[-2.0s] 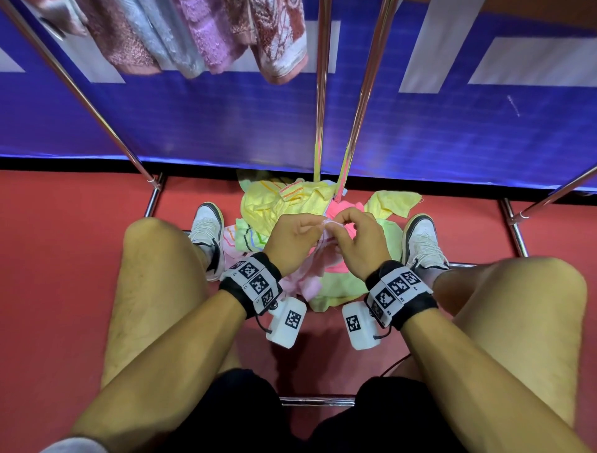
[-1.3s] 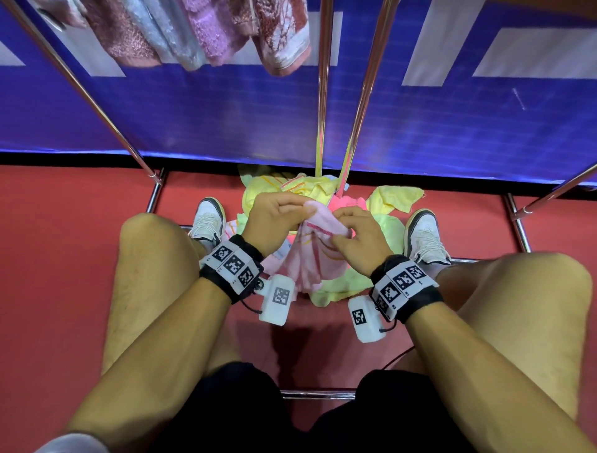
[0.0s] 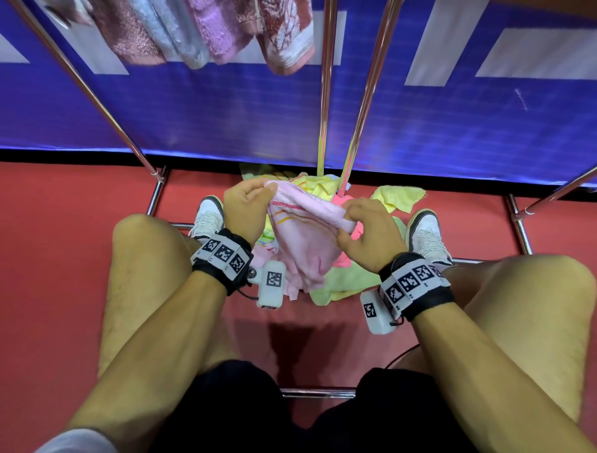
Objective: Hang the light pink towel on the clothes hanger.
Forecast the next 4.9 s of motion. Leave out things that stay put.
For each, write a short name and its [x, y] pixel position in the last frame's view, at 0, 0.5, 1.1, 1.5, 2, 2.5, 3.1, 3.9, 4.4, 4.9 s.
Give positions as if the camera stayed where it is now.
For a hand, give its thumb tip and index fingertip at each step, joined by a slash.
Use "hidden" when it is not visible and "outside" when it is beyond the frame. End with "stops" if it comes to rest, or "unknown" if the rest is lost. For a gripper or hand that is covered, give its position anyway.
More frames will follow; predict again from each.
light pink striped towel: [307, 234] [302, 241] [306, 235] [317, 231] [319, 230] [318, 241] [320, 252] [322, 252] [322, 240] [321, 232]
left hand: [273, 186]/[281, 184] [279, 192]/[280, 193] [281, 191]/[282, 192] [279, 186]/[283, 186] [281, 186]/[289, 184] [306, 205]/[302, 205] [323, 218]/[326, 212] [327, 229]/[325, 218] [314, 209]/[314, 199] [308, 193]/[307, 184]
right hand: [342, 236]/[348, 234] [324, 236]/[342, 239] [353, 219]/[356, 226] [354, 209]/[369, 195] [361, 197]/[370, 206] [360, 208]/[358, 203] [338, 218]/[332, 215] [334, 230]/[339, 226] [346, 218]/[348, 211] [333, 202]/[345, 206]

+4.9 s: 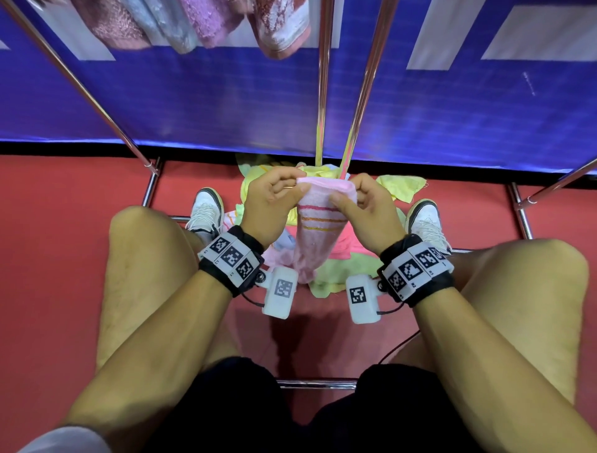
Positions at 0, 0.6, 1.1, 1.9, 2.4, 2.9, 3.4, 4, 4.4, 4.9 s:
light pink striped towel: [319, 227] [304, 212] [298, 88] hidden hidden hidden hidden hidden hidden hidden
left hand: [305, 187]/[304, 177] [290, 157]/[288, 143] outside unknown
right hand: [332, 196]/[344, 199] [325, 157]/[326, 164] outside unknown

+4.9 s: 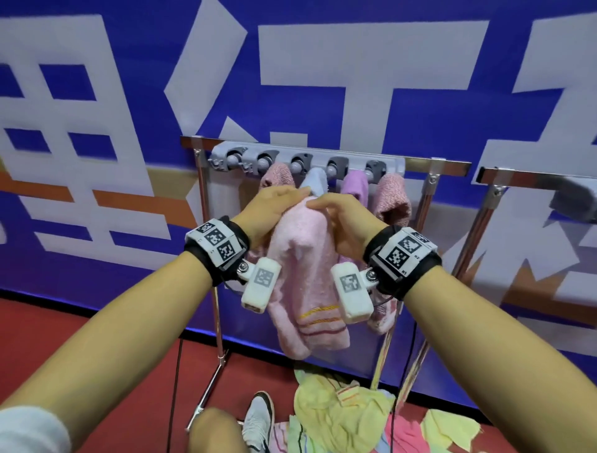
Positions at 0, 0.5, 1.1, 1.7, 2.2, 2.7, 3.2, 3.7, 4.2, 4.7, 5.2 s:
light pink striped towel: [306, 271] [250, 249] [213, 222] [243, 196] [245, 214] [245, 222] [246, 221] [238, 229] stops
left hand: [307, 191]/[310, 200] [226, 200]/[237, 178] [182, 175]/[188, 169] [219, 168]/[226, 150] [236, 181]/[241, 161] [242, 197]/[236, 161] [245, 187]/[233, 170] [299, 178]/[281, 150] [391, 223]/[374, 180] [433, 326]/[426, 277] [412, 379]/[405, 336]
right hand: [307, 208]/[295, 209] [254, 170]/[249, 181] [200, 167]/[204, 168] [252, 146]/[249, 147] [250, 163]/[244, 158] [239, 178]/[254, 175] [250, 188]/[255, 170] [296, 188]/[303, 158] [396, 227]/[403, 180] [445, 320]/[446, 270] [440, 376]/[436, 339]

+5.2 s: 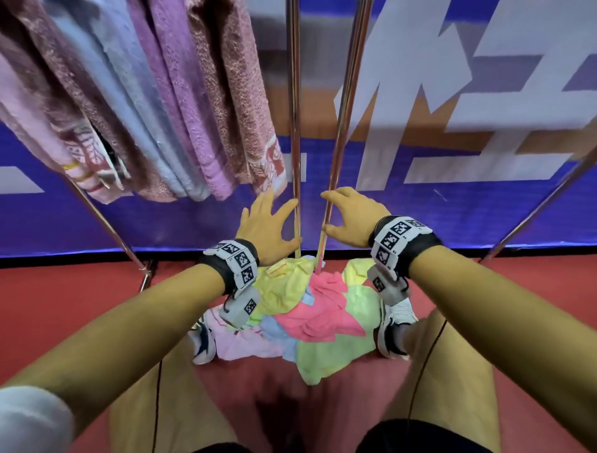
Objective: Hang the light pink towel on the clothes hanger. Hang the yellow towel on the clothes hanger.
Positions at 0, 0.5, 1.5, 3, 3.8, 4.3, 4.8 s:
yellow striped towel: [281, 286] [281, 286] [281, 286] [302, 310] [289, 322] [286, 317] [292, 310]
left hand: [300, 237]/[293, 197] [293, 264]/[279, 234] [273, 303]/[265, 288] [293, 278]/[291, 282] [294, 287]/[293, 300] [267, 275]/[259, 293] [251, 273]/[248, 289]
right hand: [324, 226]/[323, 192] [308, 263]/[306, 250] [301, 283]/[300, 277] [311, 282]/[313, 280] [301, 317]/[305, 313] [312, 311]/[328, 314] [340, 297]/[349, 304]

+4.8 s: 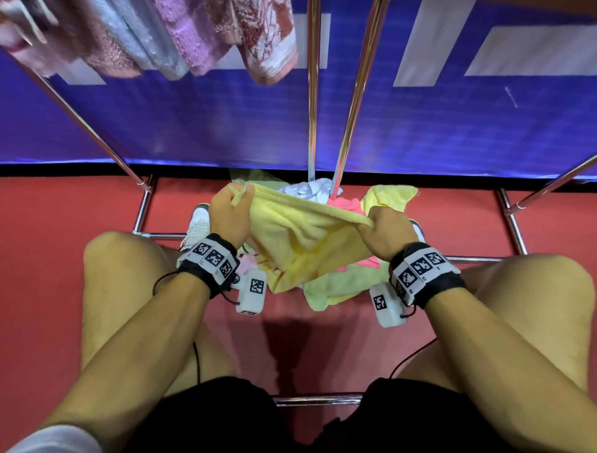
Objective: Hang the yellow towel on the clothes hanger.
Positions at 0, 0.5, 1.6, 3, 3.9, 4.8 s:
yellow striped towel: [300, 235] [307, 250] [303, 238] [307, 249] [300, 233] [302, 227]
left hand: [248, 185]/[245, 205] [319, 220]/[305, 224] [300, 207]/[301, 203] [318, 215]/[320, 206] [270, 193]/[277, 186] [262, 187]/[269, 181]
right hand: [359, 221]/[370, 230] [327, 226]/[330, 211] [323, 218]/[327, 220] [319, 213]/[330, 221] [338, 219]/[352, 231] [344, 199]/[353, 200]

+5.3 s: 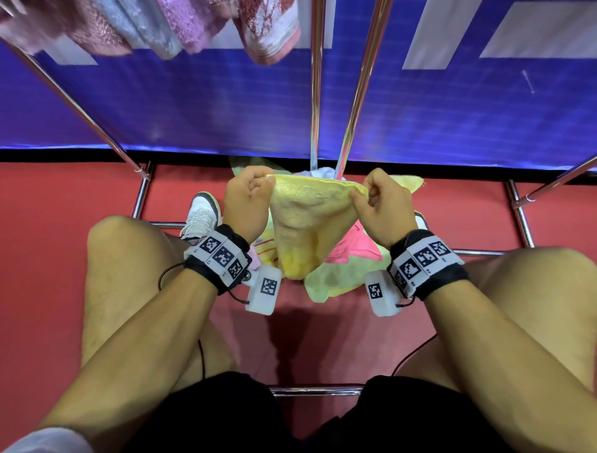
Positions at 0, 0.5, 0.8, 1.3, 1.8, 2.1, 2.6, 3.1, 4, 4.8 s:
yellow striped towel: [306, 220] [309, 223] [310, 234] [310, 235] [309, 239] [308, 237] [311, 232] [314, 229] [313, 169] outside
left hand: [273, 178]/[278, 176] [298, 185]/[297, 185] [321, 196]/[320, 191] [323, 191]/[328, 183] [329, 211]/[328, 193] [320, 208]/[319, 192] [314, 197]/[312, 184] [317, 198]/[313, 180] [345, 171]/[324, 148] outside
right hand: [354, 191]/[366, 195] [354, 191]/[350, 183] [342, 209]/[326, 198] [331, 202]/[331, 202] [326, 204]/[335, 207] [330, 208]/[338, 207] [334, 204]/[346, 205] [340, 203]/[333, 195] [309, 49]/[318, 66] unknown

